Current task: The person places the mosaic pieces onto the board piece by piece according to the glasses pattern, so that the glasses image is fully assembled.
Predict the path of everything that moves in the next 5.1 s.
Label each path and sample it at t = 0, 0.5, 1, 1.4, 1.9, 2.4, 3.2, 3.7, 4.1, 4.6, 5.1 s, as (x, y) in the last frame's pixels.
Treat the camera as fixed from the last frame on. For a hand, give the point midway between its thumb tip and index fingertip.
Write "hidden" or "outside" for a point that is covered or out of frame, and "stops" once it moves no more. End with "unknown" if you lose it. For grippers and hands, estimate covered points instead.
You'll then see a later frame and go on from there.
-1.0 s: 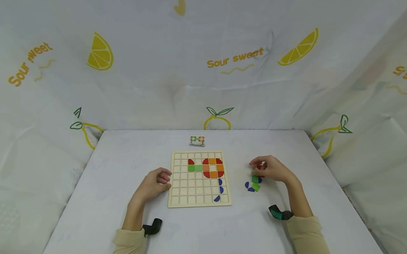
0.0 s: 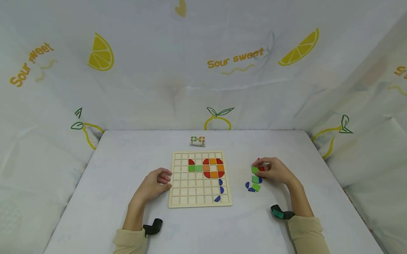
green square tile: (255, 169) (253, 166) (233, 161) (213, 159) (195, 160) (185, 162) stops
right hand: (260, 171) (257, 168) (237, 163) (217, 160) (199, 162) (188, 163) (188, 162) (199, 161) (216, 159) (245, 157) (261, 161)

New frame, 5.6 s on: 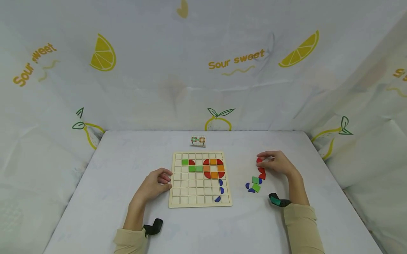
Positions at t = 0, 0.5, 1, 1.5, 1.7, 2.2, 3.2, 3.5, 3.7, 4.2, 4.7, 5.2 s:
red quarter-circle tile: (259, 161) (257, 162) (249, 158) (226, 155) (215, 155) (190, 159) (178, 163) stops
right hand: (263, 161) (264, 162) (256, 160) (232, 157) (221, 157) (195, 162) (182, 164) (182, 164) (184, 164) (193, 163) (216, 163) (241, 173)

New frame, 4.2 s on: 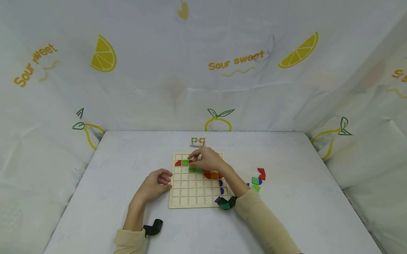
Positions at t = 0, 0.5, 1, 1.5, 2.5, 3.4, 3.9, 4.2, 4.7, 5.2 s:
green square tile: (255, 181) (255, 181) (255, 181) (255, 181) (256, 178) (215, 167) (193, 166) (183, 167) (178, 170) (177, 170)
right hand: (193, 163) (215, 164) (241, 174) (257, 181) (260, 180) (219, 169) (196, 168) (187, 169) (181, 172) (184, 171)

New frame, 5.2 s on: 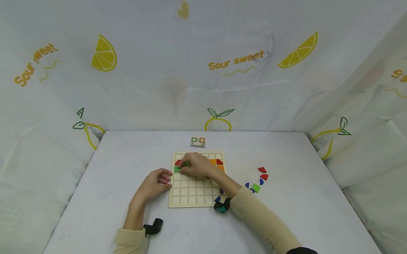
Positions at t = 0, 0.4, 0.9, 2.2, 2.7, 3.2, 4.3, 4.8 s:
red quarter-circle tile: (264, 176) (264, 176) (264, 176) (264, 176) (265, 177) (262, 174) (212, 172) (189, 173)
right hand: (184, 171) (192, 170) (211, 173) (268, 173) (270, 179) (267, 178) (215, 175) (193, 172)

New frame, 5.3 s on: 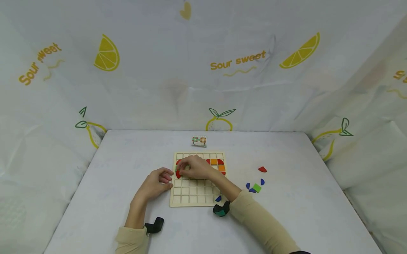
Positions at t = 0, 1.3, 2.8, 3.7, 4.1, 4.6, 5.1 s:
right hand: (183, 172) (186, 176) (252, 172) (262, 190) stops

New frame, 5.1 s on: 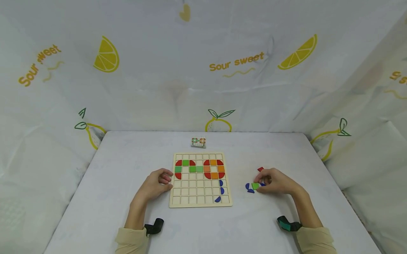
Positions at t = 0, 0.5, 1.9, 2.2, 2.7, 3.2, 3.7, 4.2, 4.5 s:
green square tile: (256, 186) (247, 178) (185, 176) stops
right hand: (262, 188) (254, 181) (189, 178) (189, 178) (197, 175) (216, 171) (244, 170) (261, 170) (265, 171)

